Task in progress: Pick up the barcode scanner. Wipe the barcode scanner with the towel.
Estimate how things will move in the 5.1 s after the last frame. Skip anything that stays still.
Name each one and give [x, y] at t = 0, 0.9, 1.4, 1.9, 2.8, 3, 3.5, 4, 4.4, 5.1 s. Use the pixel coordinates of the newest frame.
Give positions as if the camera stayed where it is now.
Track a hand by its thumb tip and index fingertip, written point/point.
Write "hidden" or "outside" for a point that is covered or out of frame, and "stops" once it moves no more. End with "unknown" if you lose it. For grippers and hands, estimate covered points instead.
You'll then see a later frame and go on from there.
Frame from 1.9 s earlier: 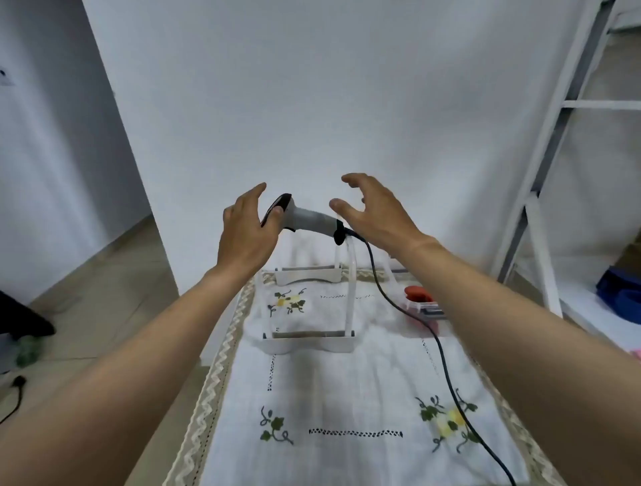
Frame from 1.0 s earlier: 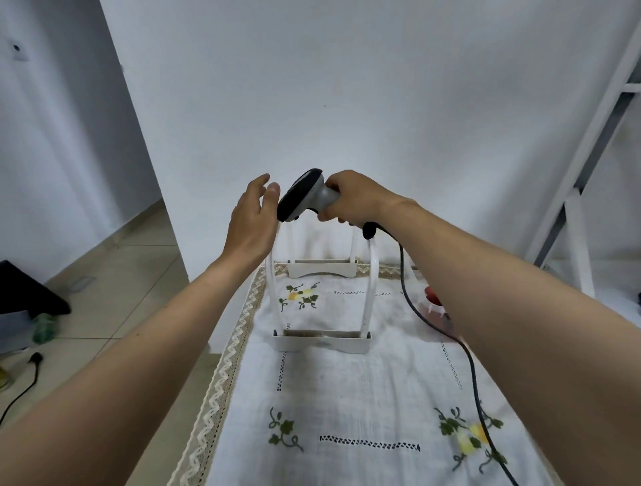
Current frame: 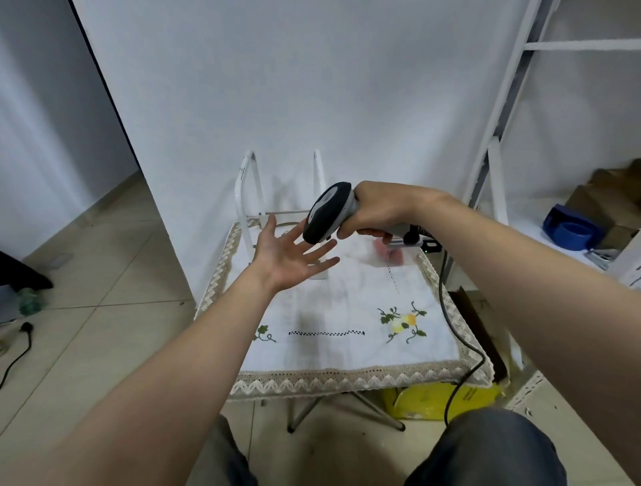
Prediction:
gray and black corded barcode scanner: [351, 210] [352, 215] [352, 217] [350, 217] [358, 223] [361, 225] [370, 217] [365, 200] [365, 199] [357, 170]
red-orange towel: [389, 250] [389, 250] [389, 250] [389, 250] [389, 250] [389, 250] [389, 250] [389, 250] [388, 254] [379, 190]
left hand: [279, 215]/[319, 224] [285, 214]/[326, 225] [285, 215]/[325, 226] [283, 215]/[323, 225] [344, 250]/[346, 243] [365, 246]/[357, 238] [383, 233]/[375, 243] [374, 213]/[372, 224] [373, 213]/[374, 223] [366, 191]/[368, 201]
right hand: [342, 236]/[360, 235] [345, 242]/[360, 242] [345, 242]/[359, 243] [343, 242]/[357, 242] [340, 224]/[341, 227] [347, 222]/[348, 226] [357, 216]/[360, 219] [383, 205]/[380, 216] [380, 229]/[386, 231] [395, 166]/[394, 156]

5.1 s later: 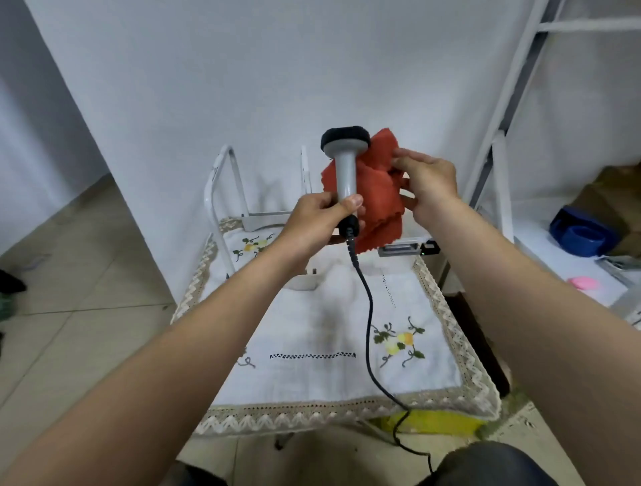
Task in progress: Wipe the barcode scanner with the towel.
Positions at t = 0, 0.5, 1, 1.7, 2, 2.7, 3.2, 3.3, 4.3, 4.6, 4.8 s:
gray and black corded barcode scanner: [346, 174] [299, 230] [295, 272] [292, 279] [284, 277] [301, 288] [304, 295] [306, 294] [311, 289] [295, 281] [304, 286]
red-orange towel: [373, 192] [348, 294] [324, 328] [318, 331] [318, 332] [319, 340] [329, 316] [331, 317] [328, 295] [329, 304] [335, 309]
left hand: [357, 199]/[359, 210] [313, 263]/[316, 270] [300, 300]/[306, 300] [297, 306]/[300, 305] [292, 304]/[295, 301] [304, 319]/[309, 317] [310, 322]/[313, 322] [310, 318]/[314, 321] [310, 311]/[322, 320] [302, 304]/[315, 310] [306, 305]/[317, 317]
right hand: [391, 167]/[390, 156] [352, 261]/[351, 239] [322, 290]/[327, 276] [333, 313]/[328, 299] [334, 303]/[336, 314] [319, 301]/[313, 310] [338, 274]/[329, 280] [341, 277]/[333, 281] [345, 281]/[333, 282] [340, 284]/[326, 280] [346, 280]/[328, 275]

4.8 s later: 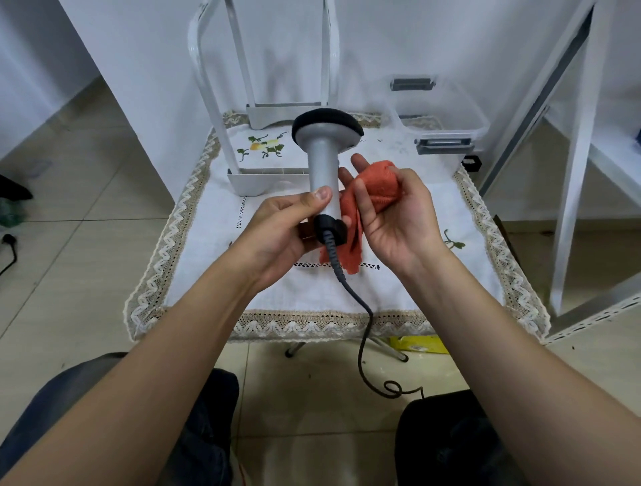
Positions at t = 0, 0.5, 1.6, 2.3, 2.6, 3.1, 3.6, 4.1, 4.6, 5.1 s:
gray and black corded barcode scanner: [324, 168] [328, 174] [330, 205] [332, 204] [332, 207] [332, 208] [330, 205] [332, 206] [331, 205] [327, 201]
red-orange towel: [365, 200] [376, 196] [349, 185] [352, 192] [348, 205] [348, 203] [345, 210] [348, 218] [350, 208] [343, 216]
left hand: [327, 194]/[340, 211] [338, 215]/[344, 210] [341, 256]/[339, 234] [342, 255]/[336, 229] [343, 259]/[340, 232] [342, 254]/[336, 231] [340, 252]/[336, 231] [342, 253]/[339, 232] [343, 254]/[339, 231] [340, 249]/[336, 229]
right hand: [380, 169]/[356, 163] [353, 182]/[362, 176] [356, 179]/[351, 185] [355, 191]/[345, 195] [352, 199]/[339, 198] [351, 198]/[338, 191] [347, 207]/[336, 201] [350, 211]/[339, 206] [350, 209]/[341, 202] [344, 216]/[335, 211]

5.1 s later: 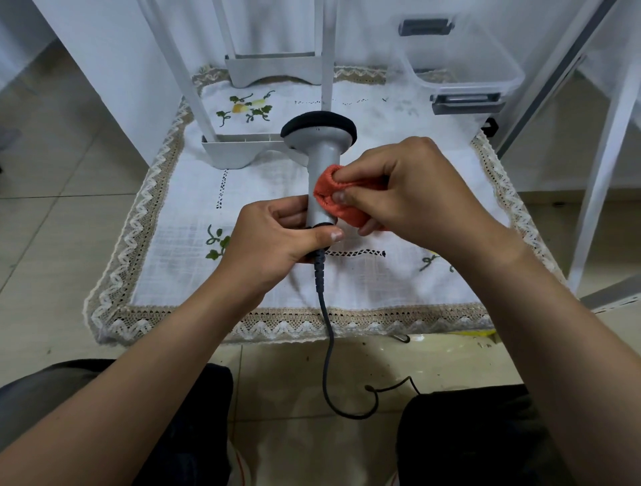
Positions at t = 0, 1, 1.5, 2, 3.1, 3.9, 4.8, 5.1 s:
gray and black corded barcode scanner: [322, 175] [326, 177] [334, 175] [345, 184] [343, 182] stops
red-orange towel: [343, 195] [343, 211] [373, 167] [377, 176] [369, 183] [362, 194] [366, 197] [367, 197]
left hand: [339, 236]/[334, 211] [341, 240]/[338, 208] [343, 236]/[343, 217] [345, 237]/[356, 230] stops
right hand: [344, 196]/[333, 188] [343, 204]/[330, 199] [364, 162]/[359, 144] [365, 159]/[359, 144] [363, 170]/[355, 155] [353, 186]/[344, 172] stops

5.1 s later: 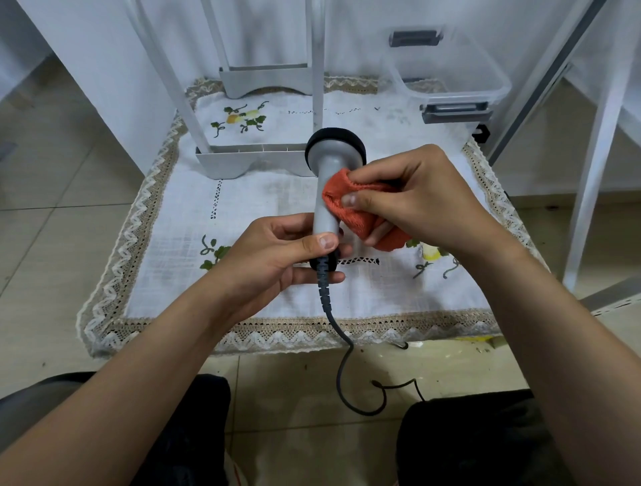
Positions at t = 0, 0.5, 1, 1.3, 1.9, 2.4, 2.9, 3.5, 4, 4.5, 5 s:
gray and black corded barcode scanner: [330, 190] [327, 191] [326, 188] [322, 189] [321, 190] [339, 196] [338, 200] [325, 198] [321, 188] [331, 184] [339, 183]
red-orange towel: [358, 206] [352, 204] [352, 222] [351, 224] [352, 227] [361, 162] [357, 174] [343, 203] [348, 208] [382, 176] [374, 184]
left hand: [332, 243]/[346, 235] [331, 239]/[342, 235] [328, 236]/[340, 229] [327, 235]/[338, 230] [328, 237]/[337, 231] [341, 249]/[348, 238] [344, 254]/[346, 243] [339, 251]/[337, 239] [335, 243]/[335, 230] [321, 226]/[333, 218] [323, 228]/[333, 213]
right hand: [346, 200]/[339, 183] [341, 205]/[334, 192] [341, 219]/[334, 209] [341, 219]/[333, 211] [344, 219]/[334, 213] [365, 165]/[349, 164] [355, 172]/[339, 175] [345, 198]/[335, 208] [352, 197]/[332, 192] [373, 165]/[368, 159] [360, 169]/[353, 159]

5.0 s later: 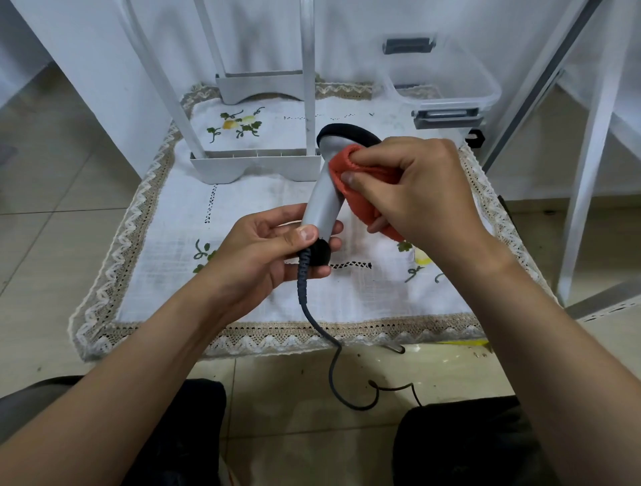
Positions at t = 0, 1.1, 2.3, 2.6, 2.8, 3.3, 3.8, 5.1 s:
red-orange towel: [364, 189] [358, 197] [357, 196] [358, 194] [349, 205] [351, 202] [342, 222] [347, 218]
right hand: [350, 174]/[342, 164] [346, 177]/[344, 165] [340, 185]/[340, 170] [342, 182]/[339, 172] [336, 194]/[335, 182] [337, 194]/[336, 182] [325, 212]/[322, 203] [328, 212]/[328, 204]

